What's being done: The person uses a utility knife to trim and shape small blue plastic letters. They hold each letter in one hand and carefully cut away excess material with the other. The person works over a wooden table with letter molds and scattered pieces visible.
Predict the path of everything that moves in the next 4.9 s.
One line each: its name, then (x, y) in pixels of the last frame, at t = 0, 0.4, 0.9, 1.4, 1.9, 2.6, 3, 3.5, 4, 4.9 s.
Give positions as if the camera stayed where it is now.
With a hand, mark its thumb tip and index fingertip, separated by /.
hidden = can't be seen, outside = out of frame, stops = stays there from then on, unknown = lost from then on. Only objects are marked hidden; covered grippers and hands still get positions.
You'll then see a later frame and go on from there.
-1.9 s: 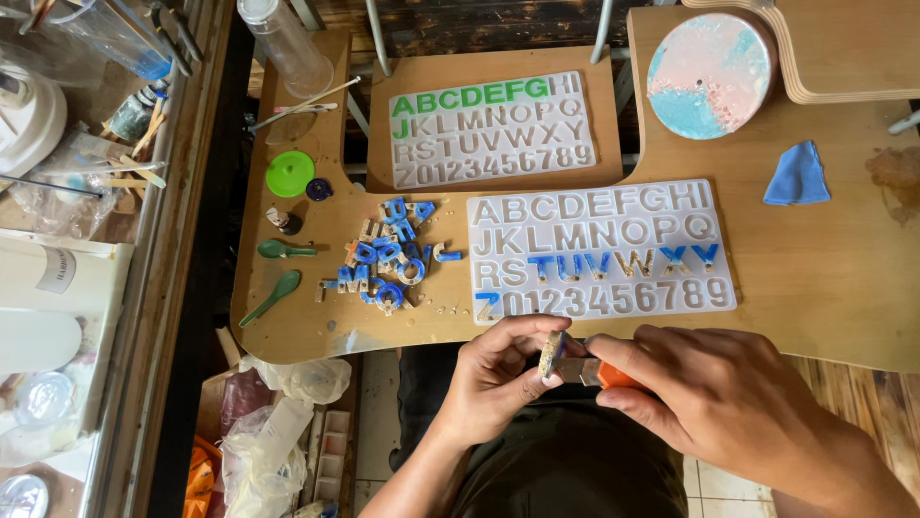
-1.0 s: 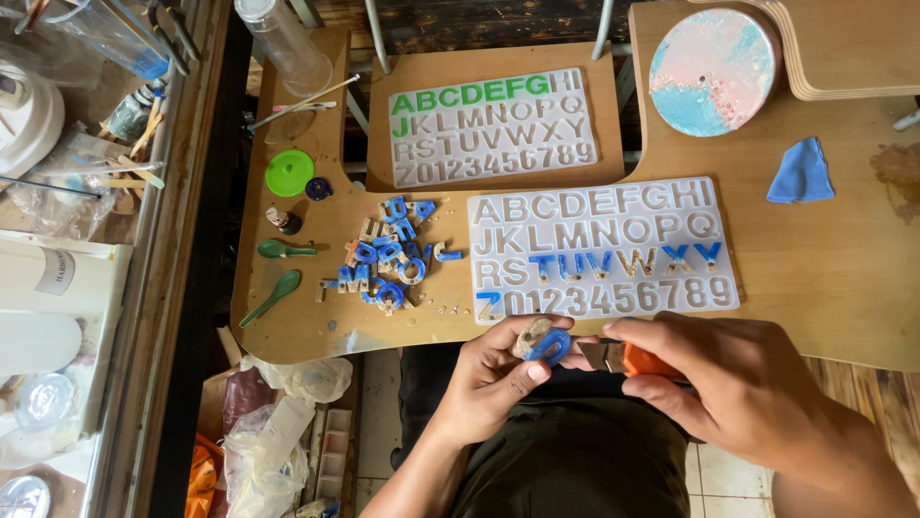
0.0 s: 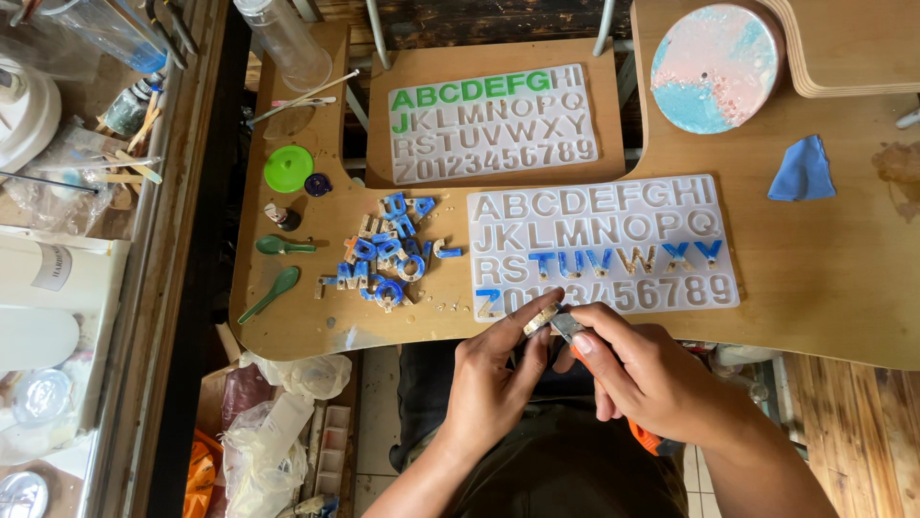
blue and gold resin letter S: (542, 319) (544, 314) (540, 313) (540, 313) (539, 309) (553, 327) (553, 328) (557, 325) (564, 330) (569, 336)
orange utility knife: (611, 381) (611, 377) (608, 374) (607, 372) (608, 370) (617, 345) (621, 344) (619, 347) (627, 348) (629, 354)
left hand: (546, 336)/(555, 292) (542, 335)/(549, 286) (536, 332)/(544, 285) (540, 332)/(547, 285) (542, 330)/(530, 273) (555, 347)/(548, 324) (554, 344)/(555, 331) (559, 343)/(575, 320) (553, 351)/(566, 299) (550, 351)/(562, 294)
right hand: (581, 346)/(564, 346) (579, 342)/(559, 331) (572, 341)/(555, 331) (568, 337)/(559, 335) (565, 340)/(570, 343) (574, 350)/(575, 323) (577, 349)/(582, 322) (577, 349)/(576, 320) (590, 348)/(585, 320) (596, 352)/(591, 324)

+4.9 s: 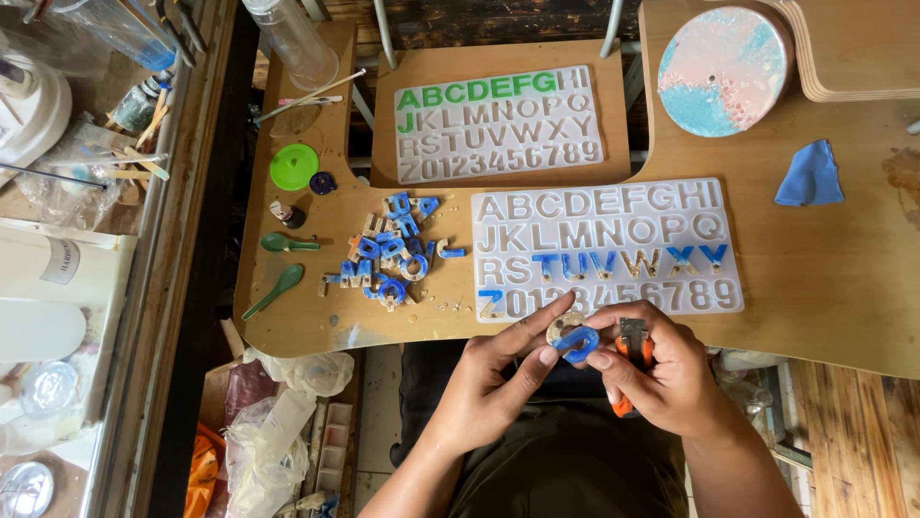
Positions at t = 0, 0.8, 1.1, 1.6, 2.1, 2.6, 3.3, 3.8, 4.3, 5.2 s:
blue and gold resin letter S: (572, 338) (574, 350) (549, 328) (551, 333) (547, 346) (555, 347) (554, 354) (555, 361) stops
orange utility knife: (632, 357) (633, 331) (625, 353) (602, 363) (617, 358) (601, 363) (592, 370) (591, 376) (592, 379) (590, 385)
left hand: (553, 353)/(566, 296) (581, 372)/(569, 343) (556, 346)/(553, 304) (553, 343)/(568, 306) (587, 388)/(558, 319) (589, 382)/(561, 315) (586, 391)/(565, 326) (592, 397)/(567, 337) (594, 403)/(568, 333) (598, 408)/(570, 340)
right hand: (599, 354)/(594, 327) (620, 335)/(601, 317) (633, 369)/(593, 333) (580, 382)/(577, 323) (609, 372)/(599, 317) (588, 376)/(586, 336) (597, 391)/(570, 340) (598, 398)/(575, 353) (599, 401)/(575, 354) (600, 406)/(574, 358)

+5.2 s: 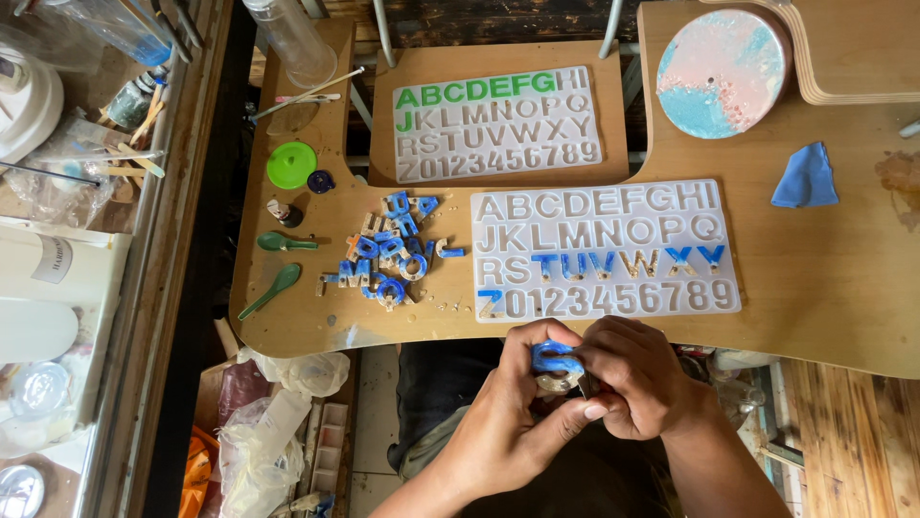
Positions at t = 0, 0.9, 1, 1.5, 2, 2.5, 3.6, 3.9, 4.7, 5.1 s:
blue and gold resin letter S: (556, 366) (556, 372) (556, 372) (557, 379) (558, 364) (556, 363) (540, 354) (537, 367) (537, 379) (538, 379)
orange utility knife: (591, 386) (591, 391) (592, 392) (591, 391) (637, 381) (632, 378) (619, 355) (589, 384) stops
left hand: (600, 409)/(572, 341) (598, 415)/(570, 347) (598, 415)/(571, 350) (592, 411)/(571, 358) (575, 404)/(572, 341) (574, 393)/(569, 338) (538, 365)/(563, 355) (578, 402)/(554, 344) (572, 392)/(550, 356) (570, 393)/(553, 358)
right hand: (602, 407)/(574, 359) (601, 415)/(574, 365) (600, 415)/(572, 365) (597, 410)/(566, 353) (588, 367)/(591, 363) (586, 372)/(592, 352) (609, 366)/(592, 336) (591, 397)/(572, 356) (583, 391)/(574, 367) (582, 398)/(570, 372)

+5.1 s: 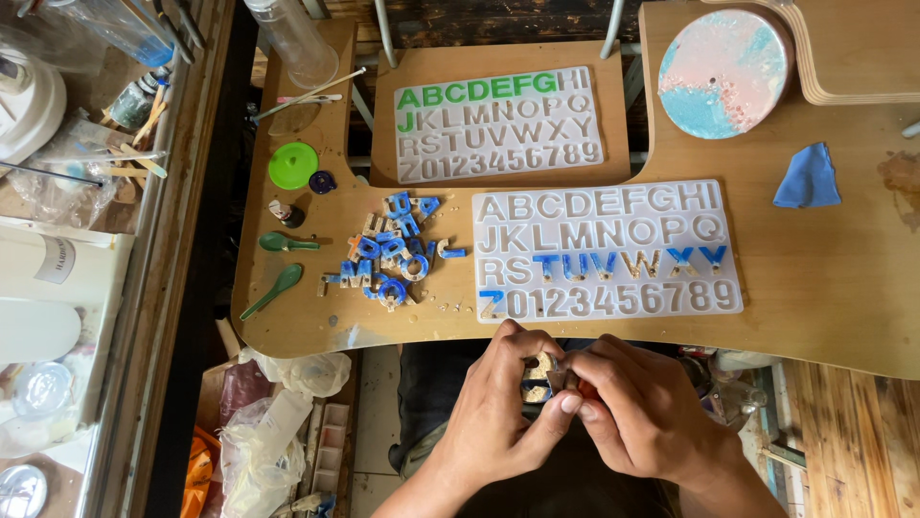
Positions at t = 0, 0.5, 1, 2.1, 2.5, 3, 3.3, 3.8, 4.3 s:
blue and gold resin letter S: (538, 378) (538, 372) (545, 369) (549, 372) (547, 369) (547, 382) (546, 387) (540, 372) (541, 346)
orange utility knife: (584, 384) (595, 366) (622, 384) (618, 370) (624, 362) (599, 389) (596, 398) (605, 375) (657, 360)
left hand: (570, 392)/(552, 357) (570, 388)/(552, 353) (564, 392)/(560, 335) (554, 383)/(559, 359) (550, 375)/(557, 359) (551, 390)/(558, 375) (551, 395)/(553, 379) (550, 377)/(549, 368) (556, 361)/(563, 322)
right hand: (582, 397)/(570, 371) (593, 377)/(576, 352) (569, 366)/(572, 356) (580, 373)/(588, 374) (612, 378)/(594, 352) (597, 414)/(579, 372) (597, 419)/(578, 382) (615, 403)/(591, 356) (615, 361)/(616, 345)

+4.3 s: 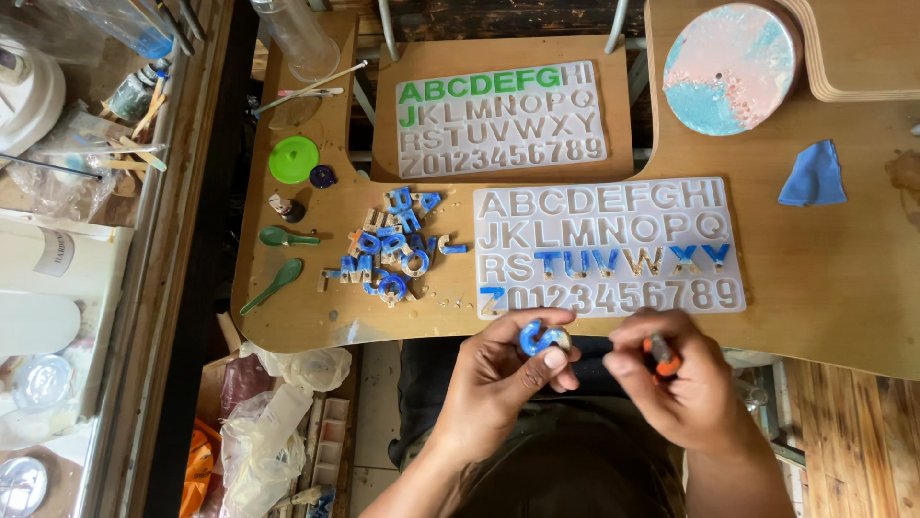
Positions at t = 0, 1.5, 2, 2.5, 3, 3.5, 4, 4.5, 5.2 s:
blue and gold resin letter S: (545, 341) (552, 350) (558, 364) (556, 359) (558, 359) (556, 378) (551, 380) (552, 384) (554, 388)
orange utility knife: (663, 357) (630, 355) (636, 357) (629, 364) (633, 367) (644, 377) (595, 408) stops
left hand: (560, 356)/(568, 317) (559, 357)/(563, 322) (566, 372)/(566, 349) (563, 364)/(566, 338) (566, 370)/(549, 364) (550, 393)/(579, 379) (578, 410)/(563, 365) (575, 416)/(561, 360) (582, 422)/(560, 367)
right hand: (620, 358)/(621, 341) (610, 379)/(607, 320) (596, 360)/(583, 355) (589, 376)/(579, 345) (585, 367)/(581, 348) (591, 400)/(606, 344) (580, 420)/(572, 372) (567, 412)/(578, 369) (571, 416)/(578, 376)

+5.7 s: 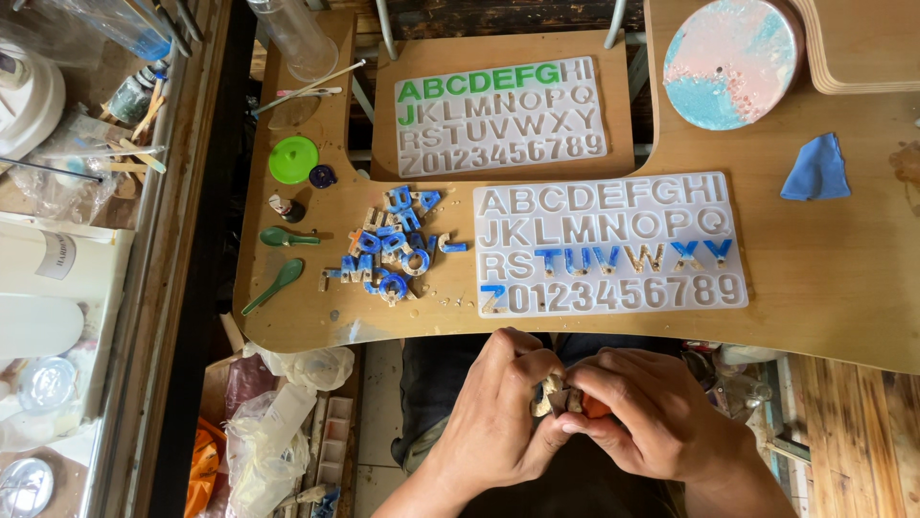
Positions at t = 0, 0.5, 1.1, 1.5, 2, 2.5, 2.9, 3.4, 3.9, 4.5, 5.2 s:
blue and gold resin letter S: (548, 396) (547, 399) (540, 403) (530, 390) (540, 343) (541, 306) (538, 332) (549, 352) (546, 356) (543, 354) (545, 361)
orange utility knife: (592, 406) (590, 409) (582, 406) (604, 387) (634, 355) (616, 324) (593, 347) (588, 366) (586, 365) (586, 372) (585, 375)
left hand: (573, 424)/(555, 370) (566, 428)/(555, 371) (565, 428)/(550, 373) (540, 419)/(549, 372) (512, 332)/(556, 334) (520, 308)/(565, 296) (531, 354)/(565, 321) (559, 384)/(562, 337) (558, 381)/(561, 340) (561, 380)/(557, 337) (557, 390)/(561, 345)
right hand: (562, 422)/(571, 380) (566, 428)/(572, 384) (556, 424)/(564, 381) (611, 400)/(580, 364) (605, 366)/(604, 331) (603, 340)/(602, 293) (575, 374)/(578, 323) (566, 385)/(578, 344) (561, 383)/(571, 341) (572, 392)/(568, 341) (562, 393)/(573, 350)

